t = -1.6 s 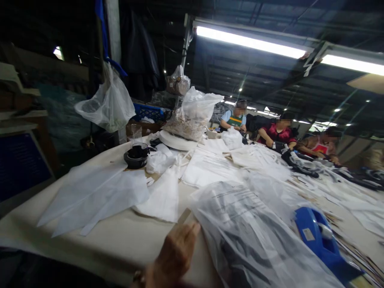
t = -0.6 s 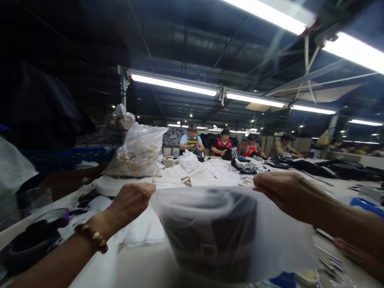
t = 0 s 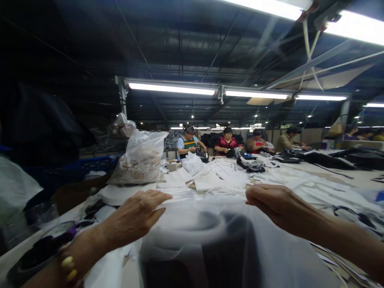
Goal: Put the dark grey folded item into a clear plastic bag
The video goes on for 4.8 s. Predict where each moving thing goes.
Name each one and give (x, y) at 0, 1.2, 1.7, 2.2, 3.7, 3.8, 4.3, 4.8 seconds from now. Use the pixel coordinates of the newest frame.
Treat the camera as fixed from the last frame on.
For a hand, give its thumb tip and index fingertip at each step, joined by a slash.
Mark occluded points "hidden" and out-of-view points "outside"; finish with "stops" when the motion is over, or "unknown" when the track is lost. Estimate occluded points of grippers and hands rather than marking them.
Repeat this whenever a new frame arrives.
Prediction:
clear plastic bag with printed text: (222, 244) (229, 237) (221, 238) (214, 239) (213, 250) (216, 256) (223, 259) (218, 258)
dark grey folded item: (204, 252) (233, 250) (225, 251) (218, 253) (197, 260) (197, 262) (200, 266) (199, 266)
right hand: (250, 197)/(257, 210) (294, 188)/(298, 191) (307, 207)/(303, 207) (311, 284)/outside (215, 218)/(224, 221) (215, 218)/(224, 219) (212, 216)/(222, 210) (224, 230)/(222, 218)

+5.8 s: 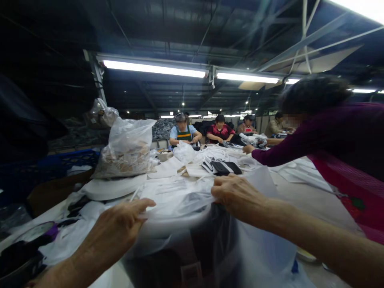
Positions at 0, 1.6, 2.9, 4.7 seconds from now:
clear plastic bag with printed text: (198, 236) (194, 216) (180, 273) (180, 268)
dark grey folded item: (183, 244) (188, 212) (201, 262) (202, 261)
left hand: (142, 214)/(150, 214) (137, 230)/(157, 221) outside outside
right hand: (218, 199)/(221, 204) (220, 210)/(209, 208) outside outside

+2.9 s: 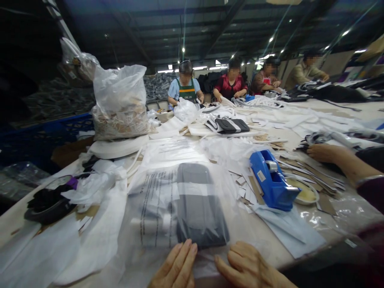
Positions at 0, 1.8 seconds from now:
left hand: (183, 273)/(191, 271) (194, 237)/(196, 252)
right hand: (228, 268)/(217, 263) (230, 247)/(230, 255)

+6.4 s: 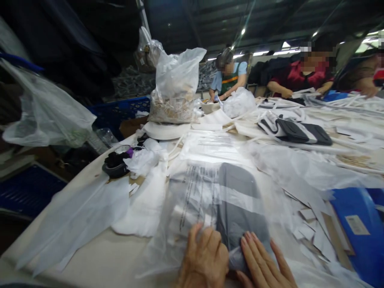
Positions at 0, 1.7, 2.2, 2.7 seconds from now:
clear plastic bag with printed text: (213, 218) hidden (220, 215) (208, 212)
dark grey folded item: (241, 210) hidden (238, 209) (224, 206)
right hand: (243, 263)/(240, 243) outside unknown

